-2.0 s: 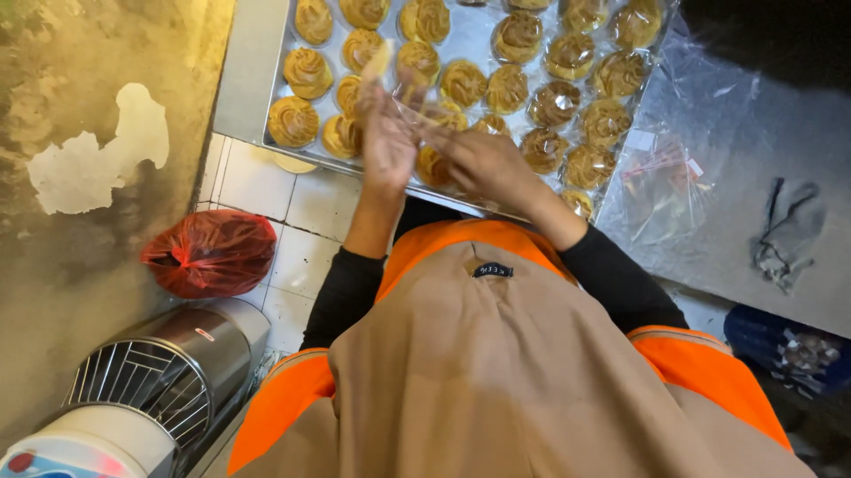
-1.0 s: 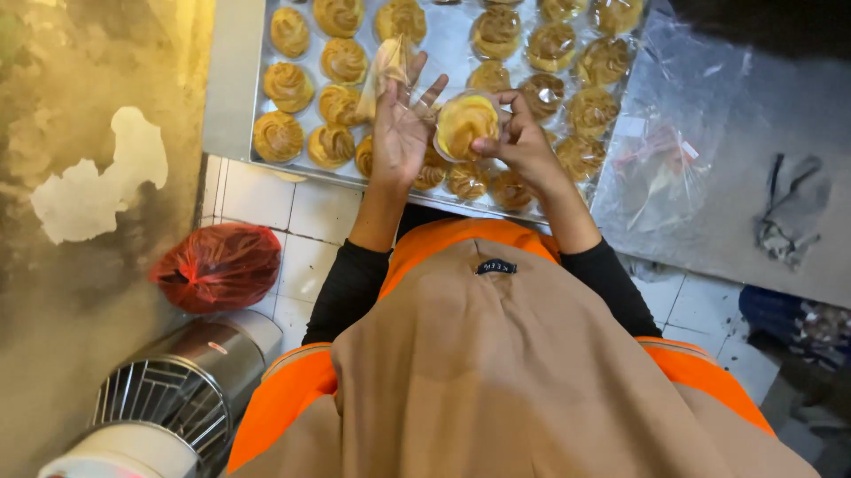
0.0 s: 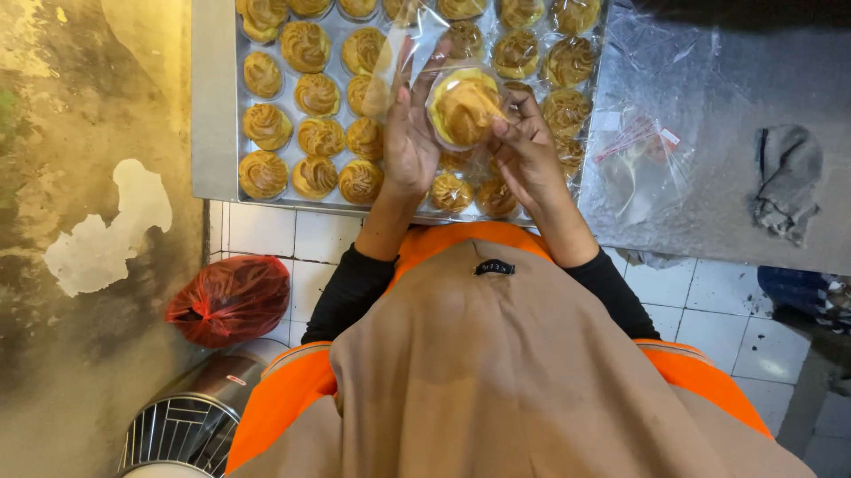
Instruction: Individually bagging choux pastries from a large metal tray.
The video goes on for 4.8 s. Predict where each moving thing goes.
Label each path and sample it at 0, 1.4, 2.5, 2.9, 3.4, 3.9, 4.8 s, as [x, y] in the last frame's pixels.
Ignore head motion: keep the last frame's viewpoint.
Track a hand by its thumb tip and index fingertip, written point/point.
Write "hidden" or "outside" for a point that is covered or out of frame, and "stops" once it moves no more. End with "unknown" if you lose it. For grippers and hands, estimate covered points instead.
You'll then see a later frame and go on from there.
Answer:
golden choux pastry: [465, 109] [508, 155] [536, 123] [514, 139] [450, 133] [414, 55] [404, 59]
small clear plastic bag: [423, 73] [508, 148] [536, 120] [517, 132] [450, 133] [414, 54] [404, 59]
left hand: [405, 91]/[409, 37] [526, 134]/[533, 107] [410, 66]/[406, 46] [486, 107]/[477, 112] [422, 117]/[403, 100] [386, 82]/[379, 43] [451, 90]/[450, 47]
right hand: [495, 126]/[499, 97] [524, 138]/[528, 151] [578, 112]/[572, 109] [568, 108]/[576, 98] [475, 131]/[477, 125] [432, 21]/[431, 21] [484, 99]/[487, 102]

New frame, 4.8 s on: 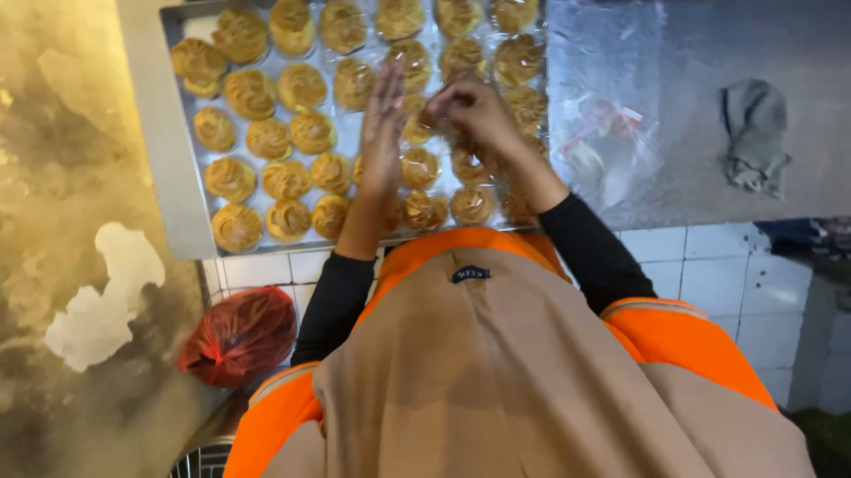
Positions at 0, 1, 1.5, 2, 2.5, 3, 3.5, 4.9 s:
golden choux pastry: [367, 166] [367, 166] [367, 166] [367, 166] [367, 166] [359, 156] [352, 147] [330, 120]
small clear plastic bag: hidden hidden [605, 147] [530, 127] [469, 128] [336, 159] [272, 165] [326, 132]
left hand: [398, 107]/[388, 64] [385, 118]/[387, 98] [407, 114]/[413, 98] [517, 134]/[527, 113] [463, 141]/[471, 116] [305, 152]/[301, 119] [237, 170]/[226, 146] [377, 148]/[336, 113]
right hand: [436, 106]/[439, 108] [730, 71]/[722, 62] [591, 158]/[591, 161] [537, 156]/[550, 162] [476, 154]/[474, 140] [375, 182]/[359, 161] [354, 175]/[357, 138] [380, 171]/[368, 127]

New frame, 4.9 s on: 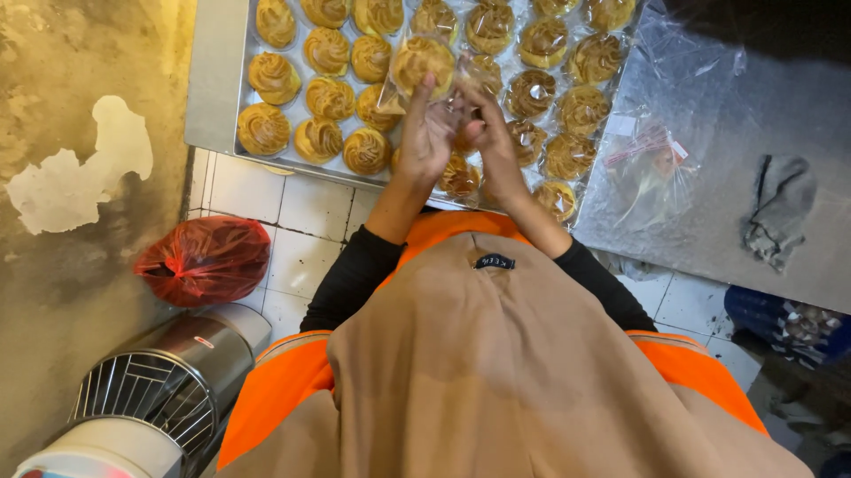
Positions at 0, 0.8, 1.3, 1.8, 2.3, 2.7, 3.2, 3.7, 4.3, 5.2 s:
golden choux pastry: [422, 69] [493, 148] [493, 157] [496, 158] [517, 142] [529, 141] [525, 142] [527, 145] [536, 132] [477, 132]
small clear plastic bag: [419, 77] [495, 143] [496, 153] [500, 153] [519, 141] [531, 141] [530, 137] [529, 142] [537, 132] [478, 129]
left hand: [458, 111]/[436, 62] [500, 125]/[501, 121] [517, 155]/[514, 141] [481, 116]/[479, 116] [522, 137]/[528, 118] [520, 132]/[526, 129] [531, 150]/[535, 144] [528, 141]/[539, 132] [385, 55]/[395, 50] [454, 97]/[450, 89]
right hand: [463, 131]/[457, 87] [512, 127]/[515, 137] [512, 142]/[513, 135] [521, 142]/[523, 143] [530, 141]/[534, 136] [536, 142]/[541, 137] [535, 143]/[542, 144] [535, 145]/[540, 144] [572, 129]/[575, 124] [502, 143]/[509, 134]

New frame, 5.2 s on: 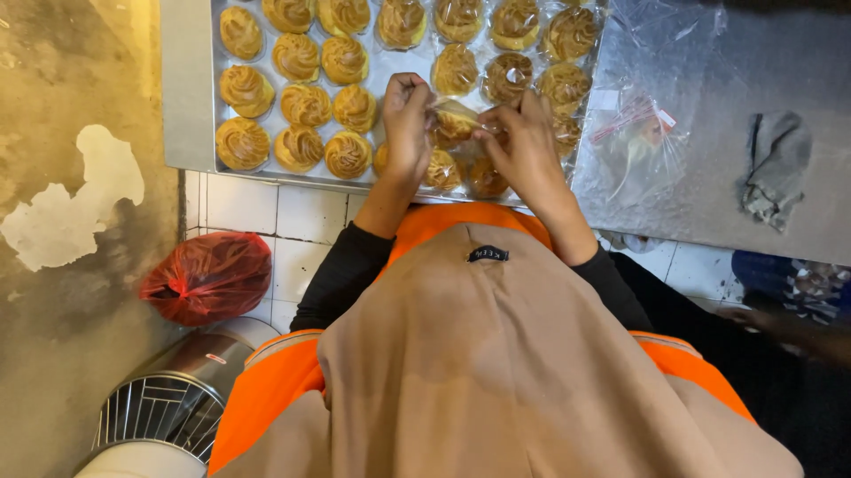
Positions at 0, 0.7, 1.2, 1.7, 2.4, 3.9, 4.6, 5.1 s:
golden choux pastry: [453, 122] [402, 68] [392, 70] stops
small clear plastic bag: [453, 119] [402, 66] [392, 70] stops
small clear plastic bag: hidden hidden hidden hidden hidden hidden [519, 97] [383, 99]
left hand: [427, 89]/[422, 82] [393, 64]/[377, 41] [423, 35]/[443, 14] [419, 107]/[408, 107] [460, 103]/[446, 89] [492, 83]/[486, 55] [518, 84]/[526, 71] [364, 100]/[335, 56]
right hand: [479, 131]/[485, 121] [425, 41]/[428, 38] [433, 78]/[429, 60] [659, 12]/[655, 5] [616, 149]/[617, 151] unknown

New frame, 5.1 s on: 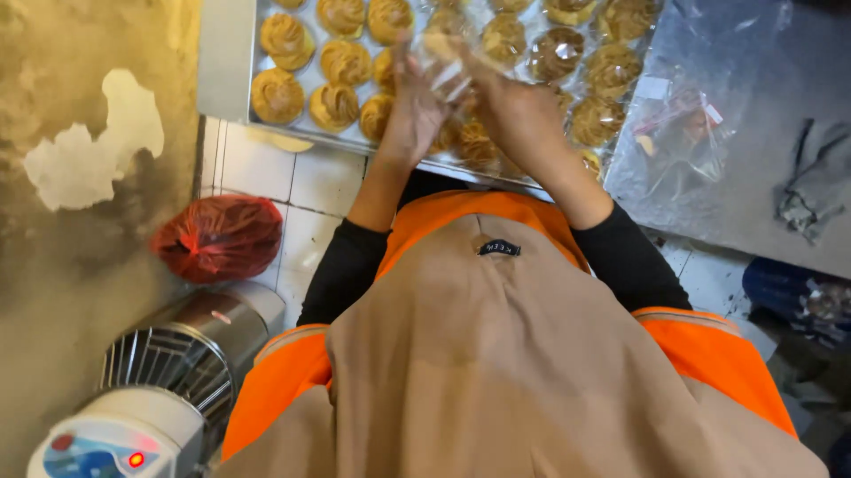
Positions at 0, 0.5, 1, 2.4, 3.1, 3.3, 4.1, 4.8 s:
golden choux pastry: [407, 125] [425, 125] [423, 94] [540, 11] [646, 144] [638, 161] [570, 132] [534, 107]
small clear plastic bag: [439, 69] [347, 68] [371, 37] [532, 20] [635, 141] [629, 158] [568, 127] [537, 104]
left hand: [422, 67]/[394, 18] [308, 72]/[316, 49] [356, 49]/[369, 20] [515, 55]/[567, 24] [628, 151]/[649, 148] [636, 165]/[623, 157] [374, 2]/outside [499, 67]/[500, 66]
right hand: [478, 101]/[468, 47] [426, 142]/[432, 103] [434, 119]/[430, 61] [555, 95]/[556, 90] [635, 142]/[637, 139] [625, 150]/[636, 146] [621, 127]/[620, 120] [596, 99]/[630, 82]

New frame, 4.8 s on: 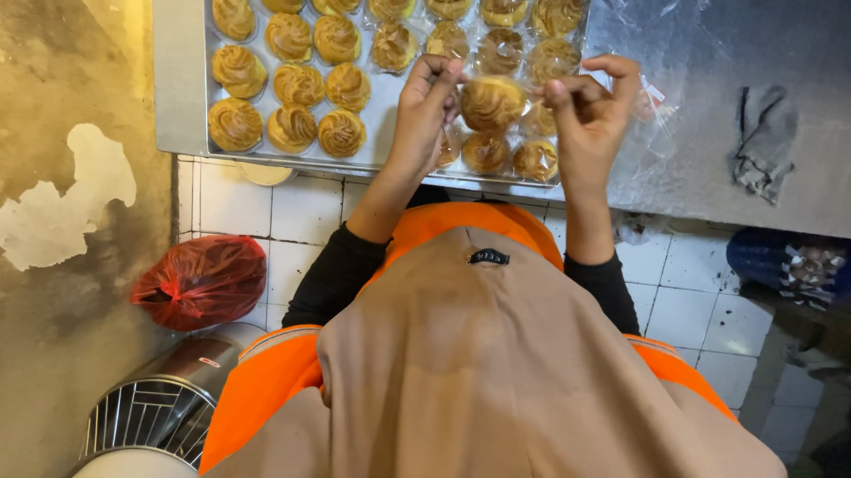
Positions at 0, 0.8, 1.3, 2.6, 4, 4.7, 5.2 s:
golden choux pastry: [491, 102] [401, 103] [384, 95] hidden hidden [434, 111] [434, 111]
golden choux pastry: [342, 133] [342, 133] [342, 133] [342, 133] [342, 133] [395, 145] [400, 143]
small clear plastic bag: [495, 100] [398, 100] [384, 95] hidden hidden [434, 111] [434, 111]
small clear plastic bag: hidden hidden hidden hidden [469, 113] [288, 127] [319, 113]
left hand: [455, 71]/[456, 71] [358, 91]/[356, 99] [369, 108]/[360, 71] [430, 49]/[435, 36] [465, 122]/[469, 91] [260, 135]/[250, 106] [292, 122]/[282, 92]
right hand: [546, 87]/[575, 66] [423, 75]/[423, 80] [401, 74]/[401, 71] [728, 58]/[723, 60] [471, 138]/[470, 129] [400, 153]/[423, 146] [394, 163]/[413, 127]

